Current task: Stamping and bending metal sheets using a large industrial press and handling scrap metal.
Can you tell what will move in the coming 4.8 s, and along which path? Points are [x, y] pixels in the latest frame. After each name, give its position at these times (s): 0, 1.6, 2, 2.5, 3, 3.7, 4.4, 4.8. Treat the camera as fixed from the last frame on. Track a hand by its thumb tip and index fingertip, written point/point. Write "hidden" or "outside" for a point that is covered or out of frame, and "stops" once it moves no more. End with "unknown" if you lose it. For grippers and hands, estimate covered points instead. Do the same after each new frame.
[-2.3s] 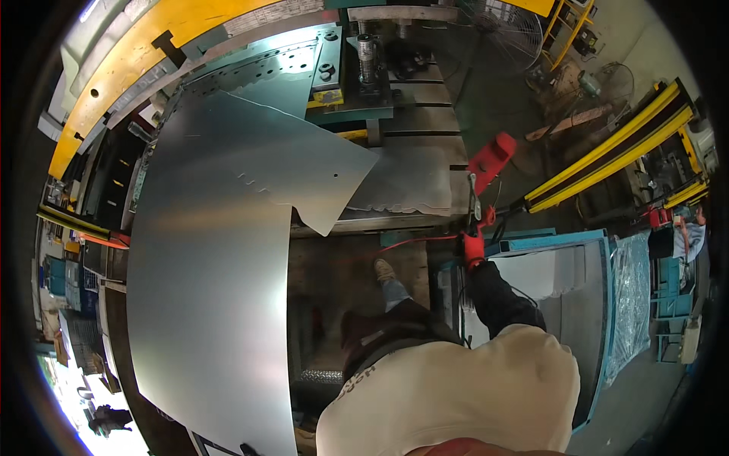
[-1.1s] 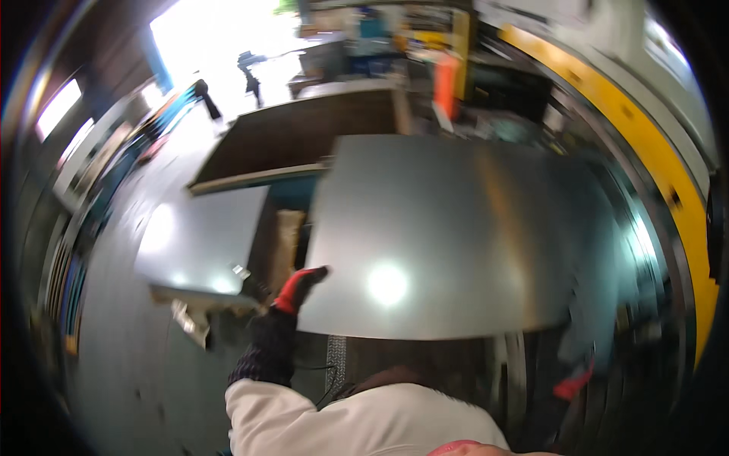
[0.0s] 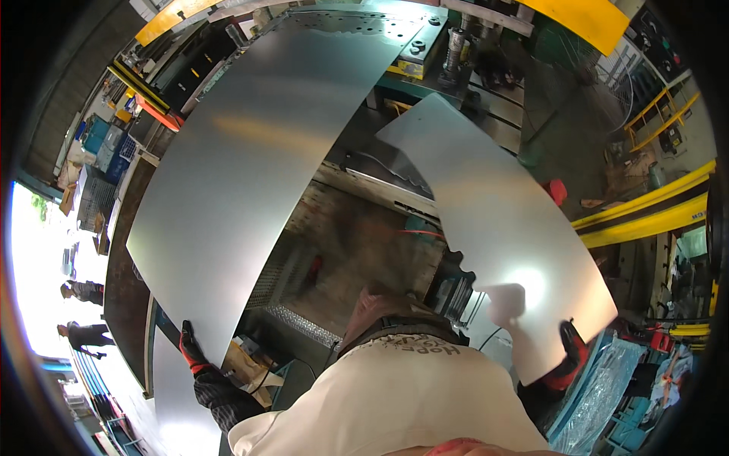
large steel sheet: [245, 182] [257, 161] [236, 168] [266, 143] [265, 136] [268, 133] [263, 134] [269, 137]
notched steel blank: [507, 228] [329, 97] stops
left hand: [185, 329]/[187, 319] [186, 329]/[194, 319] [179, 325]/[187, 315] [216, 269]/[227, 266] [208, 257]/[218, 247] [219, 256]/[226, 243] [218, 254]/[227, 240] [218, 261]/[226, 248]
right hand: [561, 339]/[563, 323] [345, 183]/[336, 182] [323, 151]/[318, 147] [385, 107]/[377, 107] [360, 137]/[370, 144] [349, 177]/[351, 178] stops

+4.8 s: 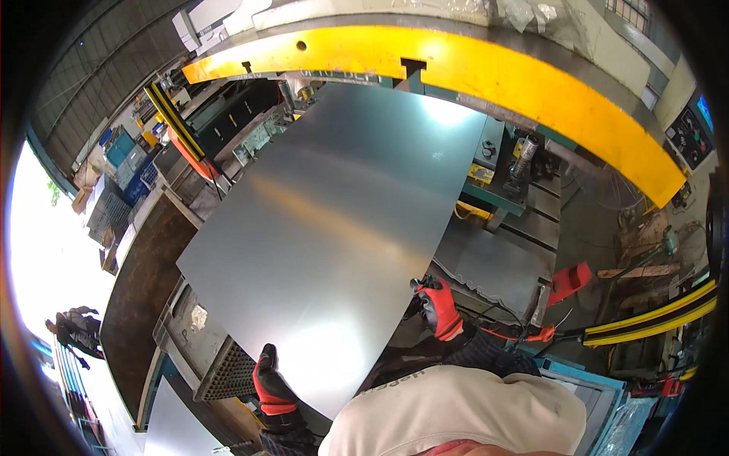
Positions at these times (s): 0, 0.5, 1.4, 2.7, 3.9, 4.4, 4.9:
large steel sheet: [336, 234] [325, 253] [301, 259] [316, 254] [310, 254] [312, 254] [308, 260]
long metal locking pliers: [540, 303] [540, 303] [540, 303] [508, 212] [451, 139] [472, 175] [461, 123]
left hand: [266, 357]/[274, 342] [268, 358]/[277, 343] [212, 375]/[214, 392] [241, 381]/[245, 372] [234, 380]/[245, 384] [235, 376]/[240, 392] [226, 395]/[234, 383]
right hand: [418, 286]/[419, 287] [416, 289]/[415, 292] [372, 304]/[367, 297] [505, 254]/[505, 246] [459, 185]/[465, 170] [472, 206]/[479, 200] [468, 175]/[468, 162]

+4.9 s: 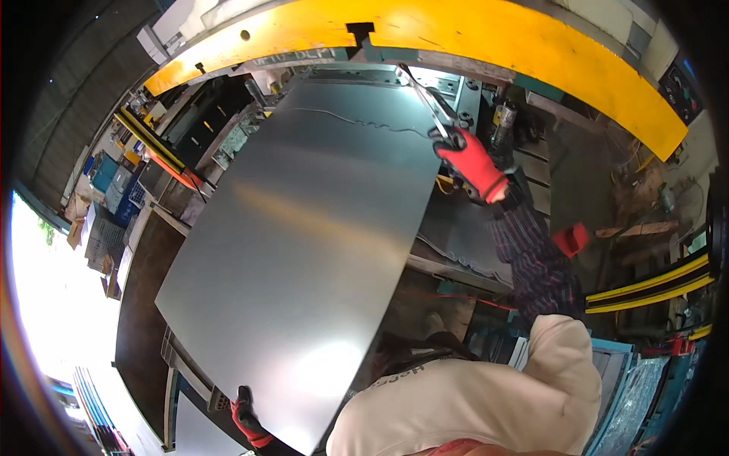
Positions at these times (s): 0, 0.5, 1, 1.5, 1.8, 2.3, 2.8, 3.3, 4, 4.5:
large steel sheet: [296, 256] [298, 264] [298, 259] [286, 272] [288, 271] [299, 273] [290, 286] [287, 290] [305, 254] [305, 254]
notched steel blank: [364, 105] [364, 105] [364, 105] [355, 159] [363, 155] [390, 192] [390, 192] [384, 180] [432, 191] [419, 282]
long metal locking pliers: [427, 100] [460, 152] [447, 163] [476, 217] [441, 216] [535, 250] [538, 280] [531, 287] hidden hidden
left hand: [235, 400]/[242, 387] [253, 399]/[254, 391] [264, 395]/[263, 389] [261, 398]/[269, 400] [261, 395]/[269, 397] [255, 392]/[265, 381] [253, 396]/[259, 387] [262, 397]/[264, 384] [317, 455]/[315, 427] [344, 374]/[325, 352]
right hand: [442, 153]/[442, 139] [466, 184]/[470, 174] [457, 202]/[463, 186] [484, 272]/[487, 248] [455, 256]/[460, 233] [520, 289]/[518, 280] [536, 290]/[540, 292] [476, 245]/[453, 243] [538, 248]/[529, 236] [589, 273]/[574, 273]

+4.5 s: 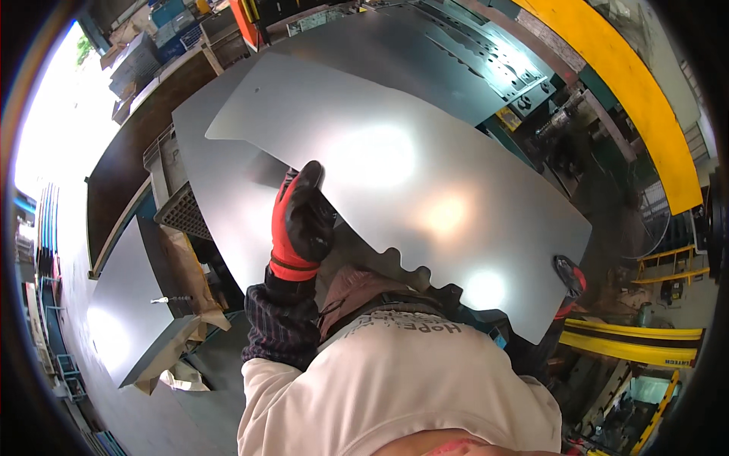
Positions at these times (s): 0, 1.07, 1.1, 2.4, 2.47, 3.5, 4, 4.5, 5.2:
large steel sheet: [239, 194] [239, 194] [239, 194] [239, 194] [239, 194] [239, 194] [334, 118] [326, 112] [366, 101]
notched steel blank: [421, 188] [349, 225] [347, 227] [546, 282] [534, 296] [503, 202] stops
left hand: [319, 201]/[316, 169] [235, 149]/[271, 124] [236, 150]/[272, 126] [522, 239]/[537, 259] [509, 249]/[521, 262] [346, 239]/[365, 246] [221, 271]/[242, 259] [214, 239]/[226, 231] [304, 239]/[307, 231]
right hand: [570, 276]/[558, 265] [519, 259]/[521, 243] [518, 260]/[520, 243] [476, 425]/[484, 415] [476, 432]/[483, 420] [512, 246]/[514, 251] [457, 246]/[458, 245] [406, 172]/[398, 165] [466, 150]/[456, 142]

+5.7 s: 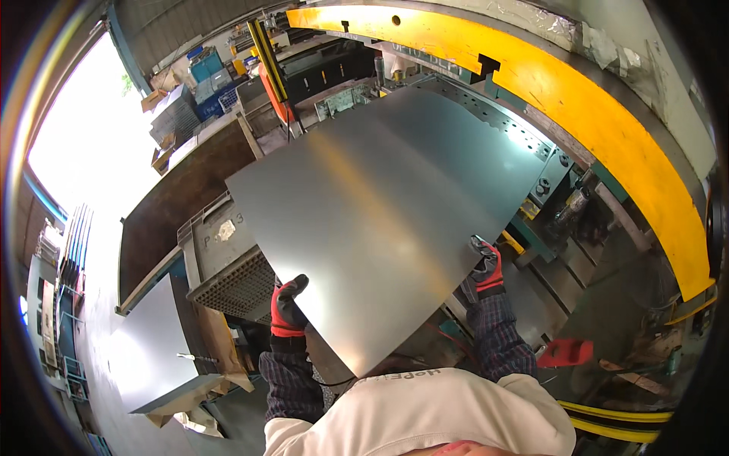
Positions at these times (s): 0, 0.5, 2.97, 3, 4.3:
large steel sheet: [376, 217] [389, 197] [411, 183] stops
left hand: [291, 290]/[293, 276] [322, 246]/[329, 242] [358, 254]/[366, 250] stops
right hand: [488, 244]/[476, 241] [494, 229]/[488, 220] [455, 253]/[452, 248] [455, 253]/[453, 248] [425, 284]/[422, 282]

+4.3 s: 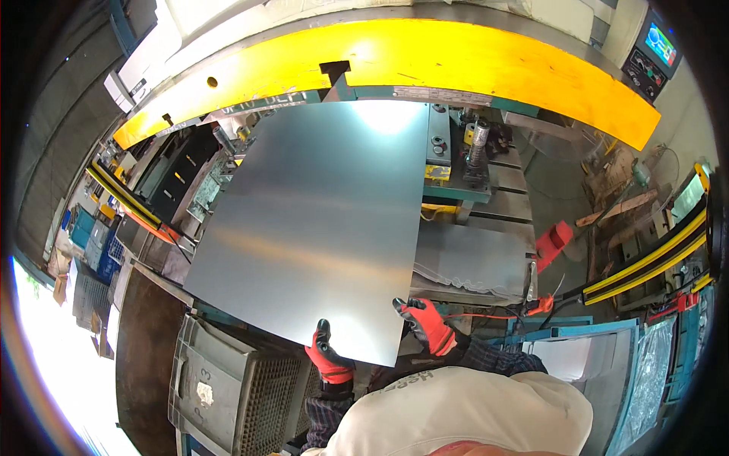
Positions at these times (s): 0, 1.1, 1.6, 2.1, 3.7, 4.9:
large steel sheet: [319, 228] [310, 251] [316, 248] [335, 239] [285, 277] [296, 270]
notched steel blank: hidden [353, 126] [353, 126] [353, 126] [348, 187] [365, 192]
long metal locking pliers: [532, 279] [532, 279] [532, 279] [532, 279] [445, 246] [535, 287]
left hand: [322, 329]/[330, 327] [312, 330]/[327, 327] [311, 351]/[320, 342] [310, 341]/[320, 333] [315, 354]/[319, 351] [305, 343]/[314, 335]
right hand: [403, 309]/[399, 309] [402, 275]/[396, 268] [476, 288]/[474, 280] [524, 323]/[523, 328] [492, 297]/[480, 295] [462, 258]/[445, 257]

